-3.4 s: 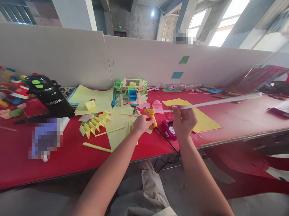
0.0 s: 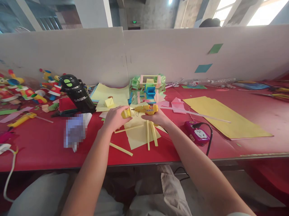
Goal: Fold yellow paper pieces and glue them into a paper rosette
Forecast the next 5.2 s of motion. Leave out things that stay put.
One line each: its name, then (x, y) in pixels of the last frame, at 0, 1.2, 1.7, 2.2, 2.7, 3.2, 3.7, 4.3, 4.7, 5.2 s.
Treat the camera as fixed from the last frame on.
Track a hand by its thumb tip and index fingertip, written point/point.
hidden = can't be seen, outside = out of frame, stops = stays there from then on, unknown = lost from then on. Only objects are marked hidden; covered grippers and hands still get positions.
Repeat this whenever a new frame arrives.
yellow hot glue gun: (149, 110) (149, 111) (160, 109) (166, 110) (172, 110) stops
long translucent glue stick: (196, 115) (197, 115) (228, 125) (226, 126) (224, 128) stops
pleated yellow paper rosette: (125, 114) (124, 112) (121, 111) (117, 113) (115, 113) (115, 113) (122, 114) stops
small folded yellow paper piece: (109, 103) (109, 103) (109, 103) (109, 103) (109, 103) (108, 104) (139, 104) (133, 109) (132, 110) (130, 112)
left hand: (131, 117)/(131, 108) (130, 115)/(127, 107) (127, 113)/(124, 106) (124, 115)/(120, 108) (121, 115)/(117, 109) (120, 116)/(117, 110) (127, 118)/(125, 109) stops
right hand: (142, 116)/(141, 112) (143, 118)/(140, 113) (154, 114)/(156, 112) unknown

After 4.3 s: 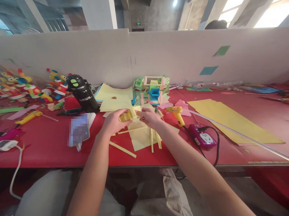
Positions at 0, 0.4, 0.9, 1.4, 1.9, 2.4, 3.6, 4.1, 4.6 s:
left hand: (131, 120)/(129, 110) (132, 120)/(129, 110) (133, 119)/(129, 109) (134, 121)/(130, 109) (115, 110)/(112, 115) (121, 115)/(121, 110) (131, 117)/(128, 112) (132, 119)/(130, 114) (135, 119)/(129, 107)
right hand: (133, 113)/(137, 112) (132, 113)/(135, 112) (132, 115)/(134, 113) (133, 116)/(132, 112) (137, 111)/(138, 109) (138, 110)/(138, 106) (130, 119)/(129, 114) (130, 118)/(131, 119) (133, 110)/(137, 107)

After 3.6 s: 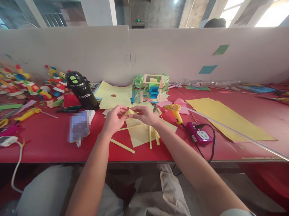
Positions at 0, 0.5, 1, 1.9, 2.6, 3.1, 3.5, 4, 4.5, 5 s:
pleated yellow paper rosette: (130, 113) (131, 115) (131, 110) (132, 106) (136, 118) (135, 116) (134, 115) (132, 113) (133, 114) (131, 112)
left hand: (130, 115)/(128, 109) (132, 116)/(130, 111) (134, 116)/(128, 105) (129, 115)/(123, 103) (128, 115)/(128, 111) (125, 113)/(128, 113) (128, 115)/(129, 109) (127, 112)/(129, 107) (130, 112)/(129, 109) (130, 114)/(130, 106)
right hand: (129, 116)/(128, 111) (129, 116)/(131, 116) (132, 107)/(136, 105) (142, 101)/(141, 105) (145, 110)/(143, 110) (145, 111)/(138, 111) (143, 113)/(136, 111) (138, 113)/(131, 112) (136, 114)/(133, 114) (134, 113)/(135, 110)

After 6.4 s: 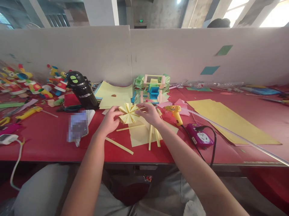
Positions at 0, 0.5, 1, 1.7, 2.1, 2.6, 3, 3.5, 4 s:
yellow hot glue gun: (175, 112) (175, 112) (175, 112) (175, 112) (175, 112) (175, 112) (175, 111) (176, 107) (160, 110)
long translucent glue stick: (235, 134) (235, 134) (235, 134) (235, 134) (235, 134) (235, 134) (236, 135) (236, 142) (237, 120)
pleated yellow paper rosette: (128, 113) (129, 112) (130, 113) (131, 113) (132, 115) (133, 115) (136, 116) stops
left hand: (122, 117)/(127, 114) (122, 117)/(129, 113) (120, 118)/(129, 115) (126, 118)/(132, 114) (127, 117)/(128, 108) (131, 117)/(127, 113) (132, 116)/(133, 116) (131, 117)/(130, 111) (139, 122)/(127, 104)
right hand: (135, 111)/(136, 106) (135, 111)/(137, 105) (134, 111)/(137, 106) (135, 110)/(138, 106) (136, 110)/(139, 107) (159, 120)/(164, 124) (174, 118)/(178, 117) (173, 112)/(174, 112) (158, 117)/(159, 117)

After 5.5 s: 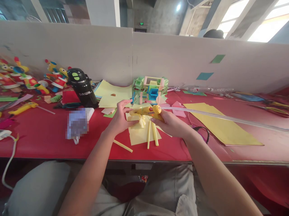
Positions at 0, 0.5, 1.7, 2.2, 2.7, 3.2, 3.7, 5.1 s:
yellow hot glue gun: (150, 111) (153, 111) (171, 113) stops
long translucent glue stick: (226, 118) (227, 120) (219, 138) stops
left hand: (140, 122)/(130, 103) (140, 122)/(130, 103) (134, 116)/(129, 104) (136, 117)/(128, 107) (136, 118)/(133, 109) (135, 116)/(134, 111) (131, 112)/(135, 107) (130, 116)/(131, 114)
right hand: (151, 118)/(159, 121) (154, 118)/(161, 121) (170, 125)/(172, 126) (136, 118)/(133, 116) (140, 116)/(138, 116) (140, 115)/(140, 115) (143, 111)/(144, 113) unknown

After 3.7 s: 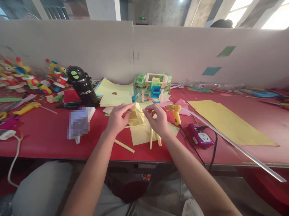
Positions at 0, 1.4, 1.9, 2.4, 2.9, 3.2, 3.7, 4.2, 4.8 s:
pleated yellow paper rosette: (137, 114) (141, 113) (141, 113) (141, 115) (142, 113) (141, 110) (142, 112) (143, 111) (141, 114)
left hand: (133, 111)/(136, 106) (131, 115)/(132, 113) (131, 114)/(131, 118) (131, 115)/(132, 119) (131, 114)/(132, 117) (131, 113)/(131, 116) (134, 114)/(132, 118) (135, 114)/(131, 119) (137, 116)/(133, 113)

